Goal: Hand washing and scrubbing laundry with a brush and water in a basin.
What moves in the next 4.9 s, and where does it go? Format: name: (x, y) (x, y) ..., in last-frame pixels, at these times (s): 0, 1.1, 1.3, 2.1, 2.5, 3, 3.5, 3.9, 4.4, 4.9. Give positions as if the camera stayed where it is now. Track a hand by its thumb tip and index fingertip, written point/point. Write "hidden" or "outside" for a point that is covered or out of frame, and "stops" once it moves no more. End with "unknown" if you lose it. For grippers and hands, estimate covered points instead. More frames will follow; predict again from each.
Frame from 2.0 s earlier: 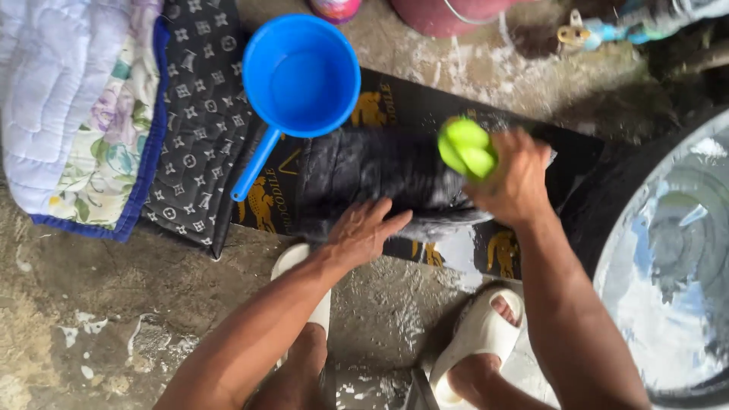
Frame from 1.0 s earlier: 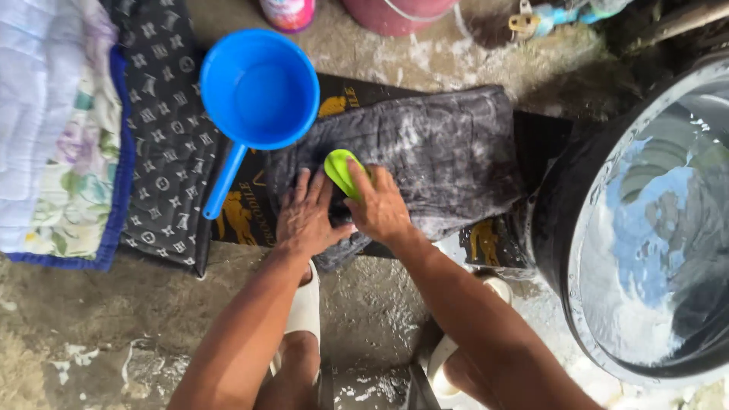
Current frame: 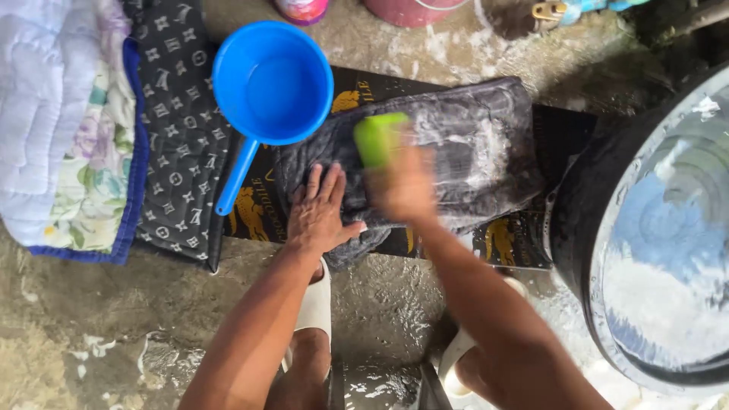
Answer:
lime green scrub brush: (379, 140) (451, 129) (407, 128) (506, 151) (341, 174) (347, 181) (361, 150) (523, 168) (498, 174) (462, 185)
dark grey quilted cloth: (408, 162) (400, 166) (399, 163) (415, 165) (438, 162) (431, 169) (446, 160) (441, 157) (431, 156) (434, 163)
left hand: (363, 226)/(340, 168) (360, 218)/(338, 171) (360, 219)/(338, 170) (355, 220)/(333, 175) (355, 223)/(320, 173) (350, 233)/(320, 179) (356, 205)/(342, 161) (354, 214)/(340, 162) (340, 211)/(318, 157) (329, 199)/(314, 168)
right hand: (396, 166)/(415, 131) (447, 151)/(460, 120) (418, 153)/(412, 120) (503, 176)/(516, 137) (363, 195)/(370, 160) (362, 198)/(357, 163) (369, 175)/(374, 135) (496, 187)/(514, 155) (490, 193)/(499, 164) (452, 212)/(454, 188)

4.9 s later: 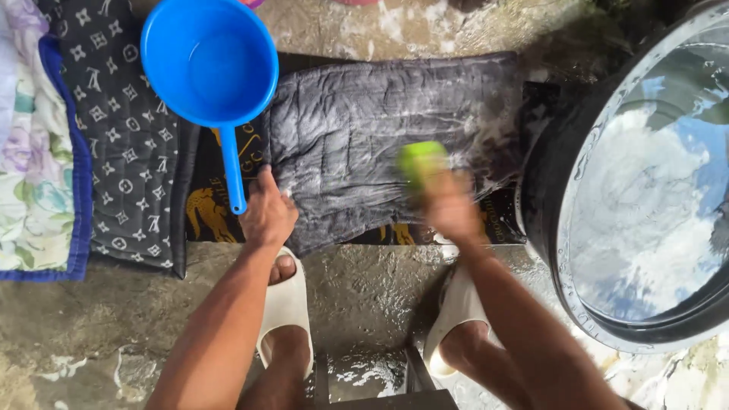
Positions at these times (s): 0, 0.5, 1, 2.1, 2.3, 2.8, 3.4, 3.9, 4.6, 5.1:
lime green scrub brush: (421, 165) (343, 189) (304, 218) (418, 166) (426, 195) (421, 197) (388, 164) (408, 147) (351, 129) (334, 106)
dark grey quilted cloth: (390, 146) (397, 142) (392, 147) (361, 151) (376, 156) (364, 162) (363, 158) (353, 155) (355, 161) (360, 152)
left hand: (286, 197)/(264, 167) (291, 190)/(269, 159) (291, 193)/(270, 188) (349, 222)/(354, 177) (377, 190)/(375, 148) (364, 206)/(329, 146) (366, 223)/(330, 143) (367, 223)/(332, 144) (371, 224)/(339, 147) (371, 225)/(342, 156)
right hand: (416, 194)/(414, 170) (352, 220)/(346, 189) (319, 231)/(326, 197) (403, 181)/(438, 144) (416, 208)/(452, 177) (414, 216)/(455, 190) (386, 187)/(405, 155) (399, 170)/(428, 135) (359, 156)/(371, 111) (346, 139)/(358, 90)

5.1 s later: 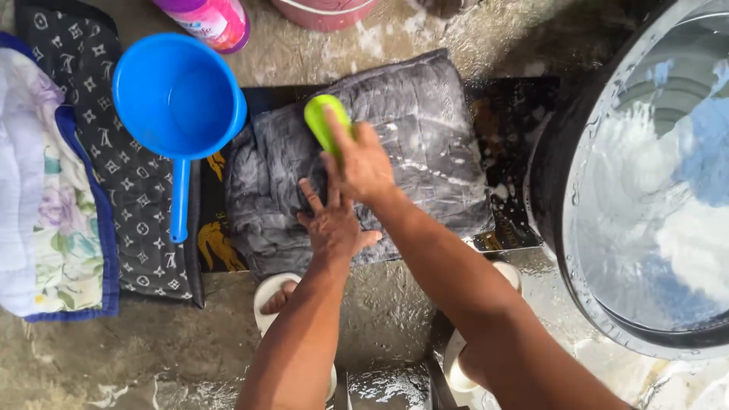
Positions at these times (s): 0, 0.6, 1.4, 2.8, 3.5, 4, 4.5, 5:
lime green scrub brush: (328, 124) (343, 117) (490, 94) (276, 142) (340, 182) (322, 185) (328, 200) (328, 200)
blue plastic water dipper: (179, 99) (179, 99) (179, 99) (179, 99) (179, 99) (179, 99) (168, 73) (295, 106)
dark grey quilted cloth: (359, 165) (356, 169) (354, 166) (342, 167) (351, 172) (345, 190) stops
left hand: (378, 236)/(345, 170) (379, 239)/(344, 172) (380, 240)/(345, 171) (321, 234)/(303, 190) (316, 234)/(307, 194) (304, 212)/(291, 187) (296, 229)/(285, 214) (331, 135)/(329, 135)
right hand: (344, 154)/(349, 106) (354, 141)/(364, 94) (458, 114)/(488, 73) (290, 168)/(292, 119) (352, 203)/(353, 168) (315, 202)/(322, 156) (165, 143)/(174, 145) (337, 291)/(327, 237)

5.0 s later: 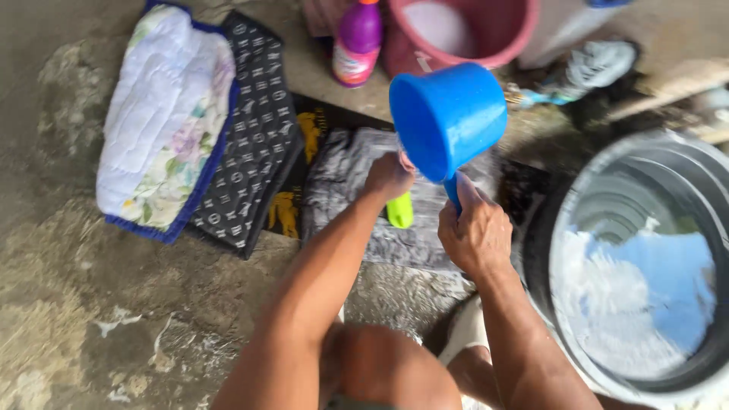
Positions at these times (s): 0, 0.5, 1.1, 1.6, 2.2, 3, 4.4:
blue plastic water dipper: (448, 120) (676, 141) (640, 274) (588, 297) (658, 235) (585, 158) (307, 138)
left hand: (409, 169)/(405, 171) (534, 177)/(527, 180) (579, 305)/(575, 298) (559, 307)/(552, 298) (519, 238)/(515, 233) (550, 209)/(528, 216) (302, 166)/(255, 134)
right hand: (450, 204)/(450, 177) (650, 260)/(683, 236) (616, 325)/(620, 317) (586, 327)/(577, 338) (674, 321)/(654, 320) (572, 266)/(561, 273) (326, 194)/(332, 162)

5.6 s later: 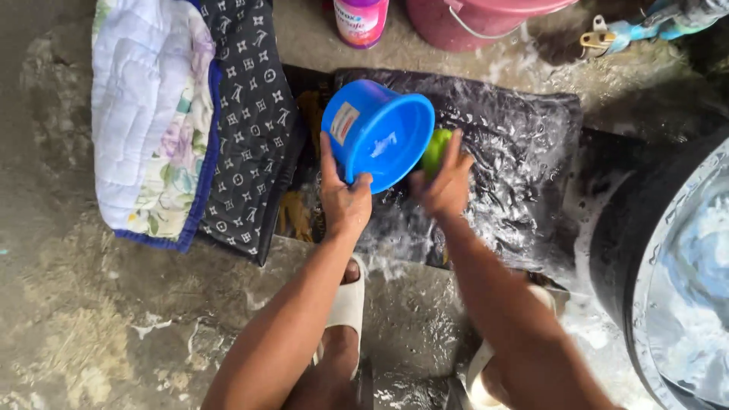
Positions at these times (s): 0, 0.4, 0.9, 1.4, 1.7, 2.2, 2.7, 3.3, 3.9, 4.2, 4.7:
lime green scrub brush: (435, 154) (464, 179) (407, 159) (415, 185) (502, 198) (540, 211) (565, 205) (560, 167) (544, 153) (472, 134) (466, 138)
blue plastic water dipper: (377, 134) (387, 143) (339, 73) (337, 103) stops
dark grey quilted cloth: (450, 177) (450, 177) (450, 177) (450, 177) (455, 176) (462, 180) (454, 189) (452, 186) (443, 197) stops
left hand: (365, 177)/(323, 135) (366, 183)/(335, 138) (346, 118)/(313, 102) (400, 214)/(401, 192) (379, 245)/(392, 209) (421, 229)/(406, 203) (435, 245)/(427, 178) (443, 218)/(421, 148) (434, 208)/(414, 150) stops
right hand: (412, 187)/(439, 141) (434, 196)/(459, 160) (403, 182)/(436, 133) (424, 213)/(427, 171) (484, 216)/(502, 187) (508, 218)/(533, 187) (540, 218)/(564, 184) (535, 177)/(554, 150) (502, 178)/(512, 142) (474, 167)/(467, 129) (472, 169)/(469, 130)

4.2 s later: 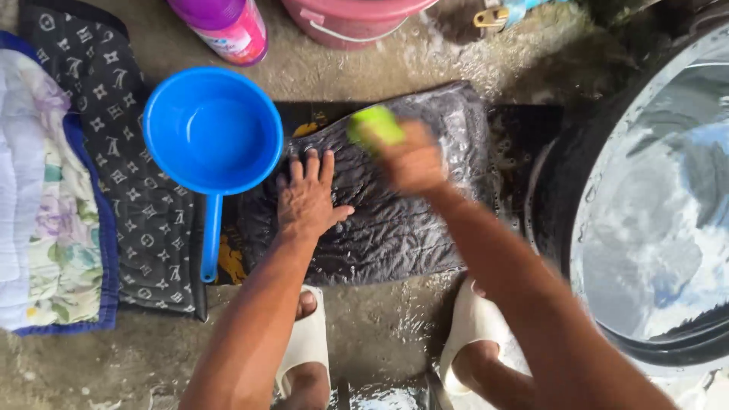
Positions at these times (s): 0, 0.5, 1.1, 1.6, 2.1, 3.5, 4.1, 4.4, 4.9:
lime green scrub brush: (376, 129) (367, 136) (379, 180) (335, 203) (328, 230) (497, 233) (490, 216) (400, 192) (345, 212)
left hand: (352, 215)/(328, 153) (349, 213)/(325, 154) (343, 255)/(325, 191) (336, 261)/(318, 205) (333, 290)/(324, 245) (326, 247)/(337, 216) (322, 245)/(335, 217) (317, 246)/(333, 217) (318, 248)/(318, 227)
right hand: (389, 160)/(372, 122) (386, 164)/(371, 125) (382, 206)/(379, 171) (345, 231)/(340, 196) (339, 259)/(341, 220) (480, 248)/(489, 217) (476, 219)/(494, 189) (406, 217)/(400, 196) (367, 210)/(370, 194)

